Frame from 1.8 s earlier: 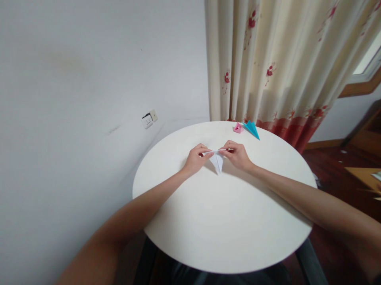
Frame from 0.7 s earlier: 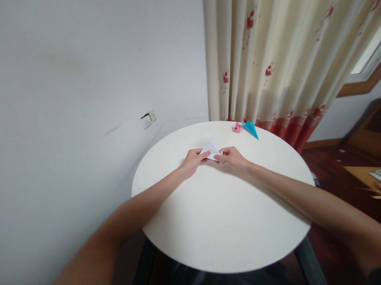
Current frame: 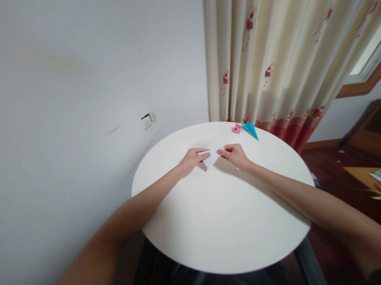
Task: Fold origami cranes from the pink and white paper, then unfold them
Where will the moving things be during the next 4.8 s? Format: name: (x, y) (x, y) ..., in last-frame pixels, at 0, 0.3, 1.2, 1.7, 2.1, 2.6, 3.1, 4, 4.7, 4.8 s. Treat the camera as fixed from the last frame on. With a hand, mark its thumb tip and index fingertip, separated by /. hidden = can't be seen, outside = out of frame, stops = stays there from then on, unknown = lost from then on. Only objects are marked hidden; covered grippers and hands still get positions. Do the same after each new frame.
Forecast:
white origami paper: (211, 157) (215, 160) (213, 151) (214, 147) (214, 147) (213, 152) (213, 148) (211, 151) stops
left hand: (211, 155)/(213, 153) (215, 159)/(215, 162) (211, 150)/(213, 158) (211, 152)/(206, 149) (210, 150)/(209, 149) (211, 152)/(209, 150) (212, 152)/(208, 144) (214, 154)/(214, 152) stops
right hand: (218, 150)/(221, 156) (220, 147)/(222, 155) (216, 153)/(216, 156) (219, 150)/(220, 145) (220, 149)/(219, 149) (218, 151)/(217, 149) (218, 151)/(219, 143) (216, 153)/(217, 154) stops

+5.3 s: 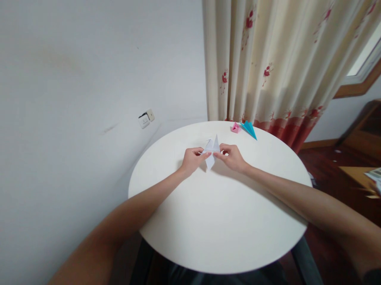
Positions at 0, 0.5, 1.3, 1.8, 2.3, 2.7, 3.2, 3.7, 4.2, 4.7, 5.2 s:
white origami paper: (211, 152) (213, 152) (210, 152) (211, 152) (212, 151) (214, 150) (217, 152) (219, 163) (218, 160) (218, 163) (217, 163)
left hand: (211, 154)/(209, 156) (208, 151)/(207, 153) (210, 152)/(210, 153) (210, 152)/(211, 154) (211, 153)/(211, 156) (207, 149)/(207, 152) (205, 146)/(210, 150) (209, 156)/(210, 160) (215, 160)/(218, 161) (207, 157)/(209, 157) (203, 161)/(206, 156)
right hand: (214, 153)/(215, 156) (216, 153)/(217, 156) (216, 152)/(218, 155) (217, 148)/(217, 150) (215, 152)/(220, 154) (219, 149)/(222, 152) (222, 149)/(224, 150) (226, 152)/(223, 152) (220, 165)/(219, 153) (226, 161)/(221, 158) (228, 155)/(221, 153)

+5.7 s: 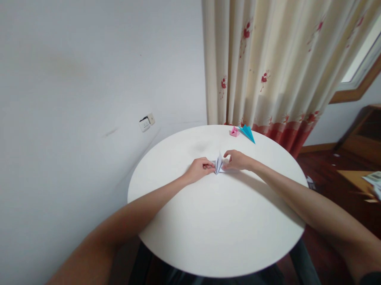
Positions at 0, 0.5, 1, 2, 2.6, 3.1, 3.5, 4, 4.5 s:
white origami paper: (218, 165) (217, 166) (217, 154) (219, 135) stops
left hand: (216, 170)/(216, 169) (203, 154)/(206, 156) (204, 153)/(207, 155) (201, 149)/(202, 146) (212, 170)/(211, 159) (211, 168)/(211, 159) (210, 167)/(211, 160) (208, 162)/(210, 162) (208, 159)/(211, 160)
right hand: (224, 167)/(224, 157) (216, 168)/(218, 155) (219, 153)/(217, 148) (224, 125)/(222, 121) (214, 168)/(210, 160) (213, 167)/(209, 161) (213, 167)/(210, 162) (219, 154)/(216, 147) (220, 131)/(224, 126)

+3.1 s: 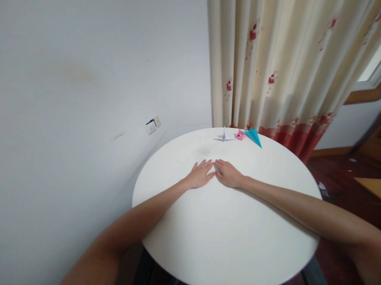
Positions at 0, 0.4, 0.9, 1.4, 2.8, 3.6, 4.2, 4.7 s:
white origami paper: (224, 138) (224, 138) (224, 138) (224, 138) (215, 164) stops
left hand: (215, 173)/(216, 163) (214, 172)/(215, 165) (212, 166)/(215, 166) (212, 164)/(216, 165) (219, 163)/(219, 166) (215, 166)/(217, 169) (217, 166)/(214, 172) (215, 166)/(212, 172)
right hand: (217, 172)/(213, 165) (217, 172)/(214, 166) (223, 158)/(221, 151) (225, 134)/(229, 129) (223, 153)/(222, 159) (229, 152)/(226, 152) (226, 152)/(227, 155) (226, 151)/(227, 160)

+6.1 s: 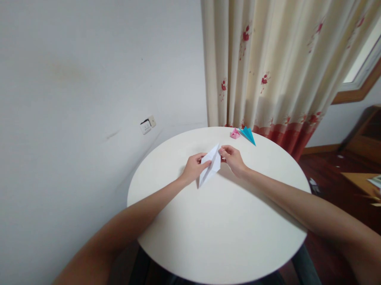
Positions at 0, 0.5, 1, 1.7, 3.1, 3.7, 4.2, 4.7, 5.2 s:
white origami paper: (211, 165) (208, 158) (210, 155) (207, 166) (208, 170) (215, 163) (207, 157) (209, 160) (210, 153)
left hand: (212, 162)/(211, 157) (208, 159)/(208, 155) (206, 158)/(208, 147) (204, 157)/(206, 159) (203, 160)/(203, 163) (207, 170)/(206, 170) (199, 156)/(198, 156) (207, 159)/(206, 154) (202, 156)/(201, 151)
right hand: (220, 150)/(219, 151) (213, 156)/(215, 160) (214, 157)/(218, 159) (214, 162)/(210, 154) (219, 165)/(214, 168) (227, 146)/(229, 148) (222, 153)/(220, 152) (218, 169)/(214, 170) (217, 161)/(219, 159)

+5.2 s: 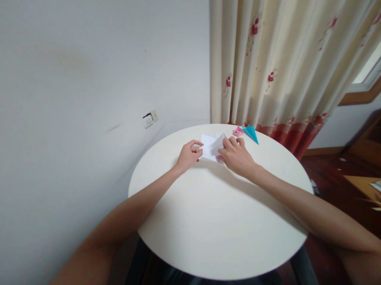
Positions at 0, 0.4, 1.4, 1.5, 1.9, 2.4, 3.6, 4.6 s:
left hand: (204, 151)/(204, 147) (202, 147)/(200, 143) (213, 158)/(217, 155) (213, 158)/(217, 155) (215, 163)/(221, 159) (211, 158)/(214, 155) (209, 151)/(209, 151) (190, 141)/(192, 142)
right hand: (219, 156)/(222, 155) (222, 151)/(222, 152) (220, 152)/(219, 145) (220, 151)/(219, 145) (223, 152)/(219, 147) (228, 150)/(225, 144) (231, 146)/(230, 137) (220, 150)/(223, 154)

